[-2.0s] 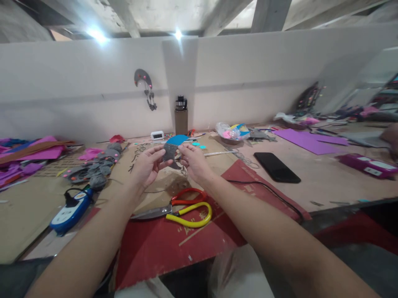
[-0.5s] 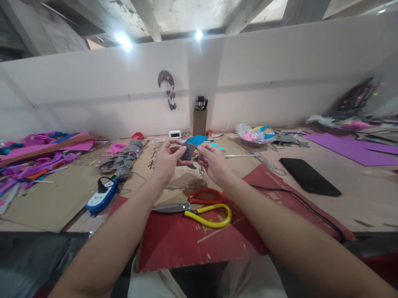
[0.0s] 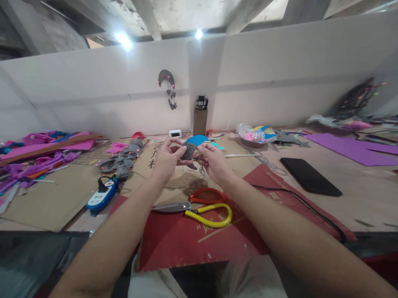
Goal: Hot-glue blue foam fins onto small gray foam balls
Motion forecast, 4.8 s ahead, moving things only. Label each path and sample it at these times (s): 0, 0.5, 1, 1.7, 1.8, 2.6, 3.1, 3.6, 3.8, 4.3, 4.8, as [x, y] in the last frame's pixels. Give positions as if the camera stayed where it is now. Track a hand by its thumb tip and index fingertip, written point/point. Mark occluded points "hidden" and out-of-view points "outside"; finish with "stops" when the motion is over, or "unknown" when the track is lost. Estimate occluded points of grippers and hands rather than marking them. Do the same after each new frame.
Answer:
blue and gray crescent foam piece with string: [192, 147] [193, 146] [191, 146] [194, 145] [192, 145] [193, 142] [190, 147] [191, 143] [189, 143] [184, 141] [188, 142]
left hand: [189, 147]/[181, 143] [189, 147]/[181, 144] [187, 145]/[182, 143] [187, 146]/[186, 144] [186, 145]/[187, 144] [187, 145]/[187, 142] [192, 149]/[192, 147] [196, 152]/[194, 148] [193, 149]/[192, 148] [188, 144]/[184, 149] [191, 148]/[189, 146]
right hand: [197, 147]/[203, 151] [197, 147]/[203, 151] [197, 147]/[202, 151] [200, 144]/[202, 148] [200, 145]/[201, 149] [199, 144]/[203, 149] [196, 154]/[193, 156] [196, 150]/[194, 149] [196, 149]/[192, 149] [191, 153]/[191, 154] [194, 147]/[196, 152]

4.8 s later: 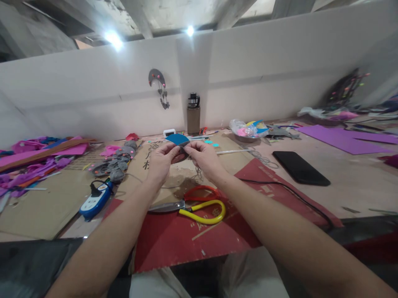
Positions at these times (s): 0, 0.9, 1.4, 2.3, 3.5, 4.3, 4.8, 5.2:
blue and gray crescent foam piece with string: [179, 142] [178, 141] [119, 129] [160, 141] [165, 142] [165, 141] stops
blue hot glue gun: [217, 164] [217, 164] [210, 154] [198, 137] [186, 141] [187, 140] [189, 140] [190, 138]
left hand: [182, 148]/[181, 146] [177, 146]/[178, 145] [119, 135]/[117, 135] [159, 144]/[157, 144] [165, 144]/[164, 144] [164, 144]/[162, 144] stops
right hand: [185, 147]/[188, 151] [180, 153]/[179, 155] [180, 159]/[178, 164] [198, 151]/[199, 142] [186, 153]/[185, 145] [187, 152]/[187, 142] [188, 151]/[188, 142] [189, 149]/[190, 140]

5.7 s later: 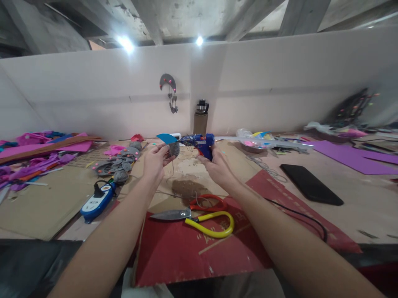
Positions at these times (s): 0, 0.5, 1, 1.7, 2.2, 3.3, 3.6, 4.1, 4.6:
blue and gray crescent foam piece with string: [171, 142] [170, 142] [170, 141] [185, 147] [187, 150] stops
blue hot glue gun: [203, 143] [204, 151] [205, 157] [215, 159] stops
left hand: [171, 146]/[167, 146] [168, 146]/[166, 145] [170, 145]/[168, 144] [184, 150]/[183, 149] [185, 152]/[183, 150] stops

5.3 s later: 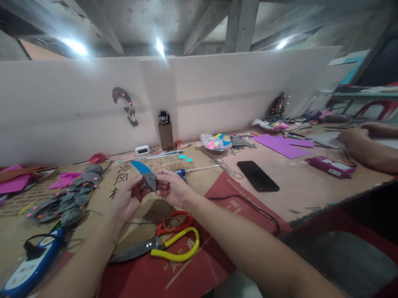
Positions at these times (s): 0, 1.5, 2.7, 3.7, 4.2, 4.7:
left hand: [144, 177]/[145, 174] [144, 178]/[146, 177] [147, 177]/[146, 178] [150, 178]/[142, 180] [156, 182]/[145, 178] [145, 176]/[145, 177]

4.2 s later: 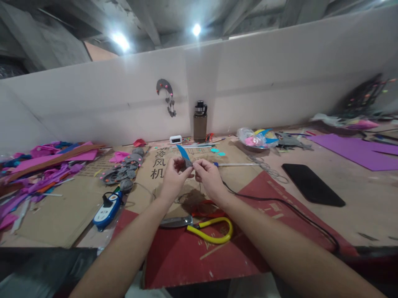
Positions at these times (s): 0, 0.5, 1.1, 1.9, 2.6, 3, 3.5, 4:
blue and gray crescent foam piece with string: [185, 157] [187, 159] [189, 160] [188, 159] [188, 158] [188, 158] [191, 159] [195, 159]
left hand: [194, 168]/[183, 163] [185, 161]/[183, 161] [187, 162]/[181, 162] [194, 166]/[185, 162] [194, 167]/[186, 161] [193, 169]/[186, 161] [197, 168]/[189, 163] [191, 165]/[190, 166]

